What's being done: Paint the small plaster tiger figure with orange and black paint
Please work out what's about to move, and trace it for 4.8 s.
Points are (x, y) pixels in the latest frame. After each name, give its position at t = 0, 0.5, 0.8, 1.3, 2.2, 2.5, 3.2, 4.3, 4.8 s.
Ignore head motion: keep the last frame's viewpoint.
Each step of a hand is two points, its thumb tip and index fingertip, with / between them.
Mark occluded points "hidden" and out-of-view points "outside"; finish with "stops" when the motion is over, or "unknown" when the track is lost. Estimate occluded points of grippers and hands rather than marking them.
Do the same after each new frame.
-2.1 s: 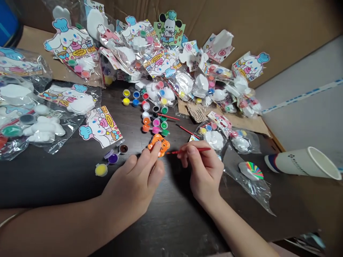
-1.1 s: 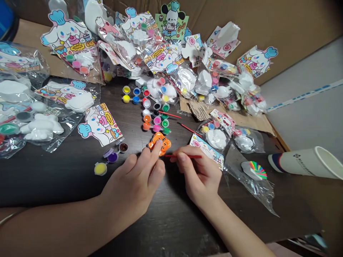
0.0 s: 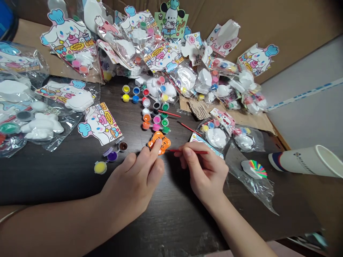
red paintbrush: (188, 151) (196, 146) (196, 147) (194, 142) (194, 148) (194, 148) (190, 152) (185, 159) (185, 160)
right hand: (183, 147)/(178, 152) (188, 143)/(182, 149) (190, 143)/(184, 149) (189, 143)/(183, 149) (185, 147)/(179, 152) (187, 145)/(180, 151) (183, 150)/(177, 157) (179, 154)/(172, 162) (180, 155)/(173, 162)

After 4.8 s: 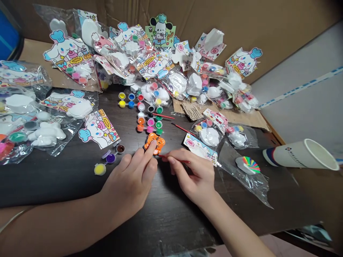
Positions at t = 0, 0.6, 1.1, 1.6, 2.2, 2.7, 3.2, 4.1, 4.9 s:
red paintbrush: (177, 159) (178, 158) (176, 158) (179, 159) (177, 156) (178, 154) (180, 151) (273, 151) (294, 163)
left hand: (146, 169)/(154, 162) (148, 168)/(154, 161) (148, 168)/(154, 162) (148, 169)/(154, 162) (148, 168)/(155, 162) (147, 169)/(154, 162) (146, 168)/(154, 162) (144, 154)/(158, 124) (145, 149)/(162, 132)
right hand: (173, 154)/(166, 161) (171, 156)/(165, 164) (172, 156)/(166, 163) (174, 155)/(168, 162) (174, 152)/(168, 159) (173, 148)/(169, 156) (172, 149)/(167, 157) (251, 147)/(252, 143) (263, 159)/(277, 159)

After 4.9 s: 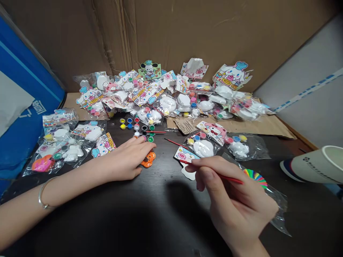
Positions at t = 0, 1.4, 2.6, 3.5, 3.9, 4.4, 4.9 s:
orange plaster tiger figure: (148, 159) (152, 186) (142, 176) (144, 179) stops
red paintbrush: (210, 171) (174, 135) (150, 133) (161, 170) (160, 172) (159, 175) (159, 182)
left hand: (138, 163)/(153, 148) (150, 200)/(148, 171) (135, 182)/(142, 167) (146, 192)/(138, 166) stops
right hand: (199, 169)/(192, 168) (170, 135)/(169, 136) (142, 130)/(142, 140) (155, 165)/(152, 179) (154, 169)/(151, 181) (155, 169)/(151, 183) (152, 178)/(147, 187)

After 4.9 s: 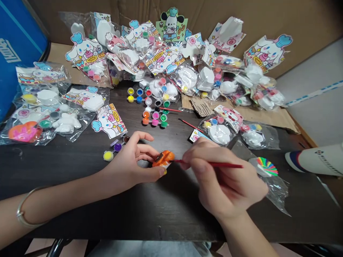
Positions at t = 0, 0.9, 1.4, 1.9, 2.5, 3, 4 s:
red paintbrush: (206, 163) (199, 163) (207, 160) (218, 119) (157, 108) (216, 123) (220, 154)
right hand: (190, 158)/(186, 169) (183, 159)/(181, 175) (193, 156)/(191, 171) (200, 119)/(192, 123) (143, 109)/(144, 117) (208, 114)/(200, 127) (215, 149)/(202, 148)

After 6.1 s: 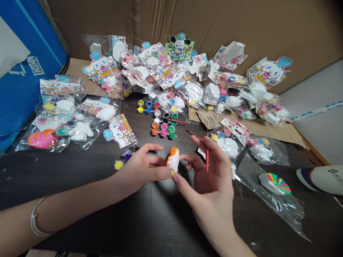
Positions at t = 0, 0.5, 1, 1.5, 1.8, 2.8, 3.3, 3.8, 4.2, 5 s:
orange plaster tiger figure: (173, 160) (177, 163) (174, 174) (176, 172) (176, 170) (178, 179) (178, 183) (179, 183) (178, 183) (176, 178)
red paintbrush: (207, 152) (196, 148) (183, 148) (181, 148) (184, 151) (246, 174) (233, 171) (248, 177) (235, 173) (232, 168)
left hand: (178, 169)/(164, 150) (175, 186)/(166, 145) (177, 195)/(171, 154) (179, 197)/(171, 166) (182, 196)/(175, 172) (182, 204)/(182, 188) (179, 206)/(187, 188) (179, 206)/(187, 189) (178, 207)/(186, 189) (175, 204)/(182, 181)
right hand: (173, 168)/(203, 139) (185, 166)/(189, 137) (185, 177)/(177, 140) (186, 180)/(177, 140) (183, 179)/(177, 142) (245, 167)/(231, 174) (233, 164)/(223, 174) (244, 172)/(228, 182) (232, 168)/(218, 177) (232, 159)/(222, 171)

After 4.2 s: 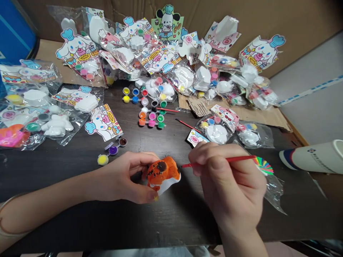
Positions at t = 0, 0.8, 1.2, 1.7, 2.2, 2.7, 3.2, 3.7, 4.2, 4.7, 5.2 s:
orange plaster tiger figure: (162, 175) (160, 170) (106, 100) (116, 115) (169, 145) (168, 145) (168, 145) (167, 143) (166, 141) stops
red paintbrush: (217, 161) (214, 156) (158, 111) (160, 103) (219, 131) (201, 132) (198, 131) (199, 132) (201, 131) (209, 136) (214, 137)
left hand: (160, 199)/(171, 180) (157, 197)/(166, 173) (107, 117)/(115, 109) (120, 129)/(124, 118) (174, 160)/(170, 145) (170, 158)/(169, 143) (170, 158)/(169, 143) (171, 157)/(168, 143) (172, 154)/(168, 141) (173, 153)/(166, 141) (172, 153)/(165, 142)
right hand: (214, 156)/(200, 167) (215, 146)/(205, 159) (156, 110)/(154, 118) (160, 102)/(158, 109) (233, 120)/(209, 128) (211, 123)/(193, 129) (204, 121)/(192, 129) (201, 122)/(194, 130) (204, 122)/(196, 129) (217, 126)/(198, 135) (219, 134)/(199, 139)

